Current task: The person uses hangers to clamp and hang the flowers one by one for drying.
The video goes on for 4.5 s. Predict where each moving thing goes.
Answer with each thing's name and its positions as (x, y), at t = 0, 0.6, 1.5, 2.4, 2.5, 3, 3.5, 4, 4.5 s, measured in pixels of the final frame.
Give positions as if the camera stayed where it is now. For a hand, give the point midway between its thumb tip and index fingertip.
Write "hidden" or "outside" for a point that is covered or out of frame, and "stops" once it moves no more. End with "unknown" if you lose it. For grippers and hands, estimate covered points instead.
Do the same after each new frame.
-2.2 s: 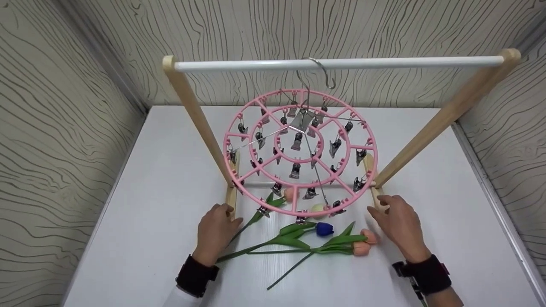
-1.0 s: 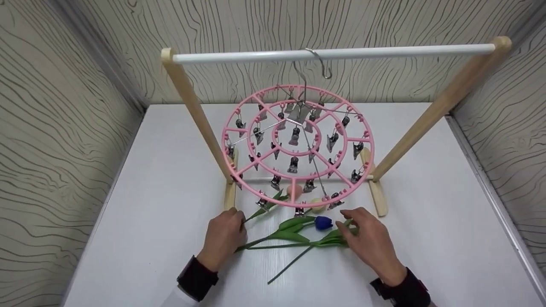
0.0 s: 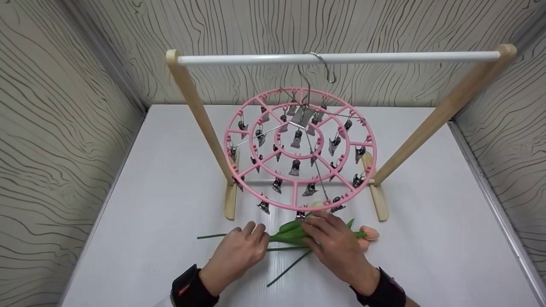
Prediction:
peach tulip: (275, 238) (278, 232) (280, 230) (267, 232) (267, 232) (273, 227) (278, 225) (284, 224) (287, 221)
left hand: (265, 244) (274, 241) (267, 227) (261, 229) (261, 230) (271, 227) (280, 226) (288, 226) (291, 225)
right hand: (309, 241) (309, 245) (298, 245) (304, 233) (306, 230) (302, 220) (301, 225) (299, 220) (297, 221)

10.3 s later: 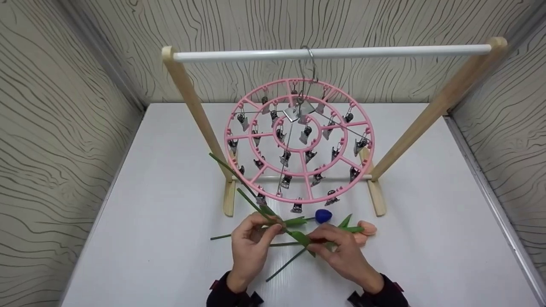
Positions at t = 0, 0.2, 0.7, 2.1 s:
cream white tulip: (290, 232) (287, 231) (282, 224) hidden
right hand: (313, 250) (313, 244) (315, 220) unknown

